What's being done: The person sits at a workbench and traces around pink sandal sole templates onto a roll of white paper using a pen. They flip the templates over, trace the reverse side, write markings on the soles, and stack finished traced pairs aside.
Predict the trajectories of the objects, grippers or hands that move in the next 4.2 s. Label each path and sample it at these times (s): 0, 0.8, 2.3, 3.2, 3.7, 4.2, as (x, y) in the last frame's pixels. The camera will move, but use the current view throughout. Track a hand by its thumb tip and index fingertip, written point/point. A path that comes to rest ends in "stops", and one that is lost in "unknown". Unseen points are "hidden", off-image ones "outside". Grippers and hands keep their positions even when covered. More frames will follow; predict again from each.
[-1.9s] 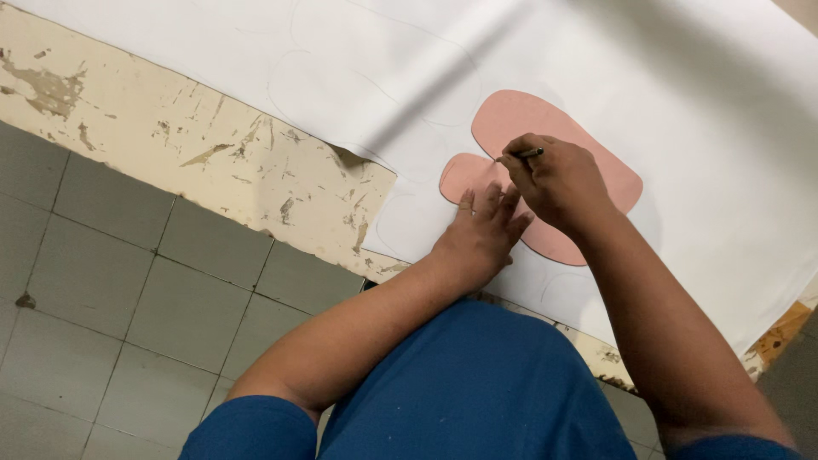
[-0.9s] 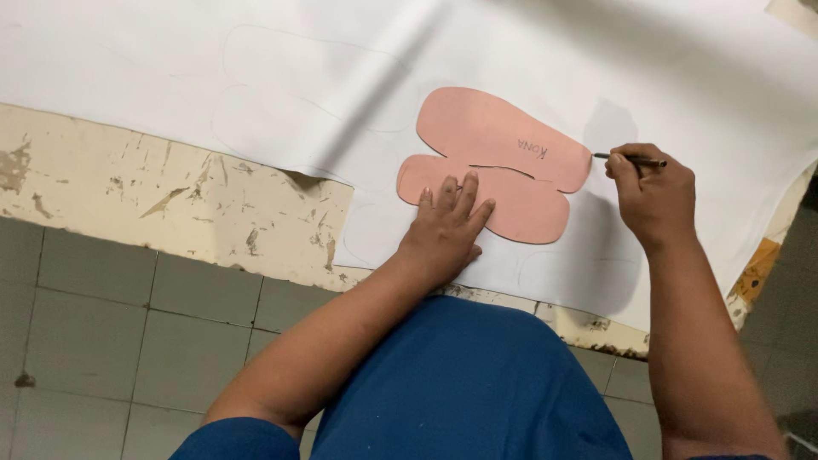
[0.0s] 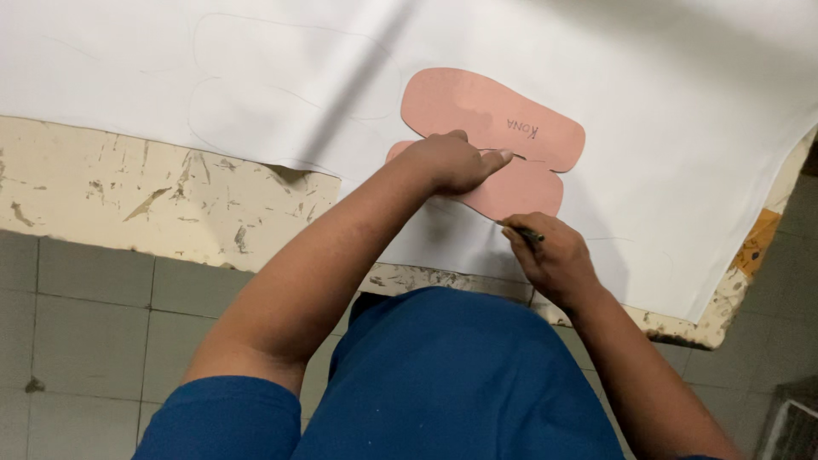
pink double sole template marked KONA 40: (486, 147) (486, 147) (487, 151) (631, 179) stops
dark pencil: (523, 231) (517, 188) (570, 210) (723, 234) stops
left hand: (508, 154)/(474, 173) (452, 191)/(462, 180) (456, 235)/(459, 182) (545, 229)/(557, 184) (541, 219)/(537, 185) (541, 222)/(542, 189)
right hand: (507, 231)/(509, 223) (498, 187)/(497, 185) (548, 220)/(549, 220) (679, 236)/(693, 241) (679, 234)/(694, 235) (681, 231)/(696, 231)

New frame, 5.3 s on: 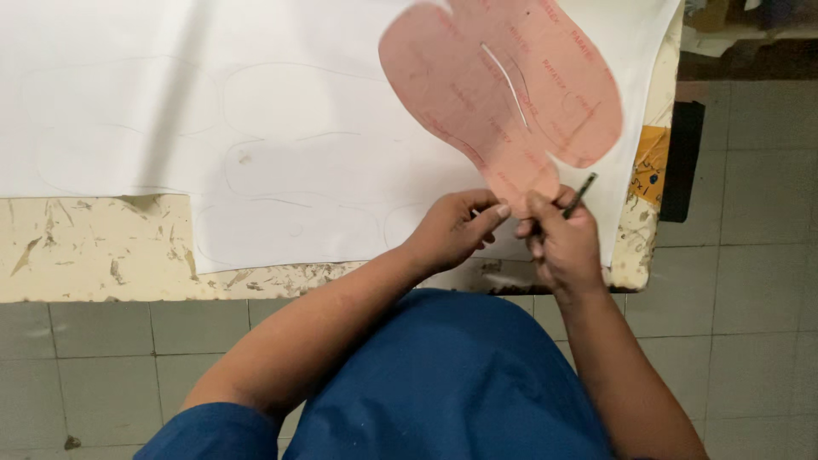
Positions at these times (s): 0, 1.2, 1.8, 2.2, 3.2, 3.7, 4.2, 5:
pink double sole template marked KONA 40: (502, 96) (515, 132) (517, 132) (516, 131) (507, 130) (509, 129) (536, 128) (530, 137)
dark pencil: (576, 199) (625, 184) (623, 200) (622, 199) (601, 187) (597, 184) (660, 149) (632, 163)
left hand: (504, 213)/(508, 217) (428, 188)/(419, 157) (422, 182)/(417, 158) (422, 181)/(417, 159) unknown
right hand: (535, 191)/(534, 193) (594, 188)/(600, 175) (588, 202)/(598, 186) (589, 199)/(600, 183) (568, 207)/(601, 165) (569, 206)/(603, 163) (633, 159)/(620, 153) (601, 177)/(604, 159)

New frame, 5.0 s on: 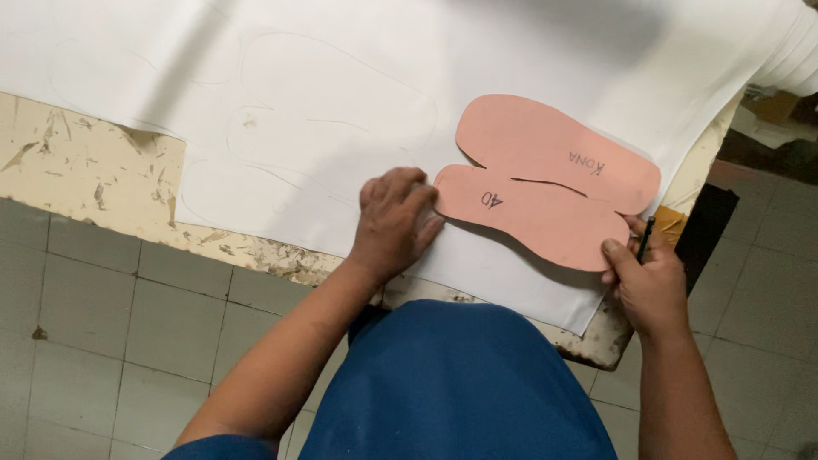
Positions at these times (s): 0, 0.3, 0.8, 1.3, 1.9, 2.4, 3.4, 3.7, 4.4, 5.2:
pink double sole template marked KONA 40: (547, 183) (534, 172) (530, 172) stops
dark pencil: (644, 239) (639, 235) (639, 232) (634, 229) (634, 227) (635, 226) (633, 225) (630, 224) (698, 214) (449, 164)
left hand: (437, 222)/(434, 195) (421, 213)/(421, 186) (420, 206)/(425, 176) (421, 212)/(421, 181) (418, 211)/(404, 179) (412, 213)/(427, 179) (422, 212)/(425, 179) (420, 213)/(426, 181) (488, 258)/(507, 223) (486, 254)/(511, 234)
right hand: (608, 243)/(617, 225) (594, 238)/(609, 228) (595, 237)/(612, 223) (596, 236)/(615, 226) (595, 236)/(615, 231) (595, 232)/(613, 227) (595, 233)/(615, 228) (596, 233)/(615, 234) (672, 206)/(658, 209) (434, 172)/(438, 166)

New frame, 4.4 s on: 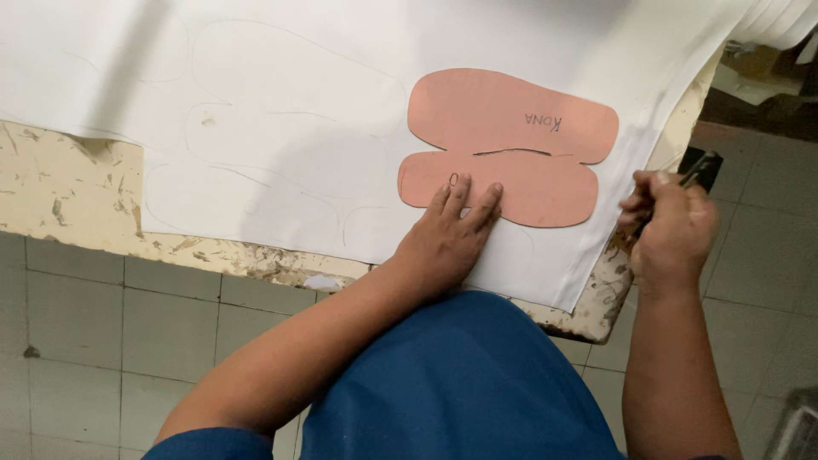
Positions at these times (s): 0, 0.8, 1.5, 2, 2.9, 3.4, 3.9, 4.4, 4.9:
dark pencil: (684, 180) (426, 147) (449, 51) (668, 128) (579, 254) (426, 240) (552, 190) (525, 152) (644, 166)
left hand: (474, 242)/(491, 205) (473, 237)/(497, 215) (474, 243)/(500, 201) (479, 243)/(500, 195) (513, 187)/(496, 205) (516, 145)/(503, 183) (478, 203)/(495, 191) (466, 224)/(495, 190) (471, 208)/(489, 185)
right hand: (657, 174)/(642, 178) (410, 157)/(415, 150) (432, 62)/(440, 64) (647, 129)/(644, 126) (559, 246)/(563, 238) (419, 227)/(408, 217) (528, 174)/(526, 183) (508, 154)/(508, 148) (615, 159)/(601, 168)

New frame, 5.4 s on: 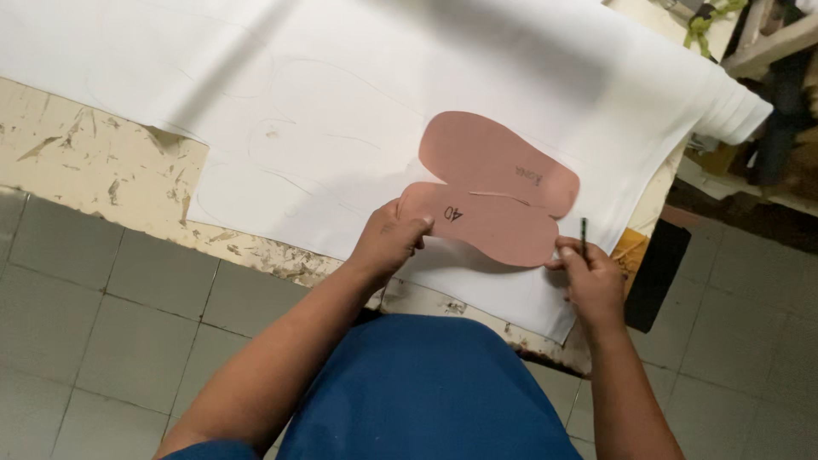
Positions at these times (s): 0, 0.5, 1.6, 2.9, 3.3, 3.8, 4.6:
pink double sole template marked KONA 40: (488, 192) (246, 214) (56, 303) outside outside outside outside
dark pencil: (583, 239) (561, 239) (398, 172) (262, 77) (243, 97) (151, 92) (111, 28)
left hand: (428, 217)/(425, 211) (202, 274)/(202, 267) (42, 393)/(48, 367) outside outside outside outside
right hand: (570, 253)/(562, 246) (548, 224)/(544, 214) (386, 161)/(381, 154) (246, 66)/(247, 62) (231, 93)/(231, 94) (129, 89)/(139, 86) (97, 18)/(111, 13)

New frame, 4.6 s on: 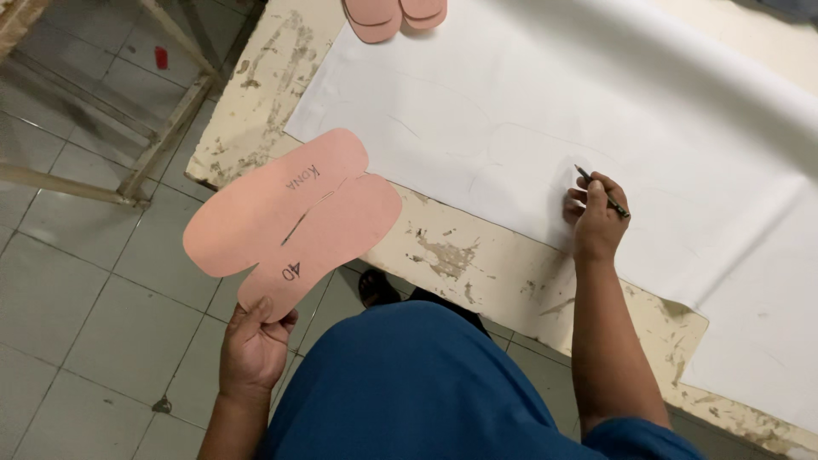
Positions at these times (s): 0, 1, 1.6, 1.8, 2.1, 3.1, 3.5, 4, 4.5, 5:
pink double sole template marked KONA 40: (295, 224) (429, 196) (414, 182) (418, 182) (423, 180) (577, 220) (614, 235) (637, 253) (623, 283) (594, 314)
dark pencil: (602, 192) (577, 264) (725, 330) (734, 350) (697, 336) (603, 314) (674, 319) (693, 339) (707, 356) (667, 385)
large white sheet from a roll: (613, 166) (613, 166) (613, 166) (613, 166) (613, 166) (632, 209) (643, 198) (620, 186) (615, 193) (593, 217)
left hand: (261, 300)/(263, 281) (371, 227)/(379, 213) (331, 180)/(339, 181) (320, 183)/(329, 186) (342, 182)/(351, 174) (331, 130)/(347, 147) (351, 126)/(358, 137) (356, 131)/(352, 136) (341, 145)/(335, 145) (313, 189)/(310, 188)
right hand: (597, 185)/(593, 175) (568, 267)/(582, 244) (712, 322)/(735, 324) (716, 337)/(748, 344) (675, 326)/(675, 318) (607, 290)/(601, 280) (688, 294)/(673, 291) (702, 305)/(689, 294) (689, 324)/(681, 320) (656, 356)/(648, 360)

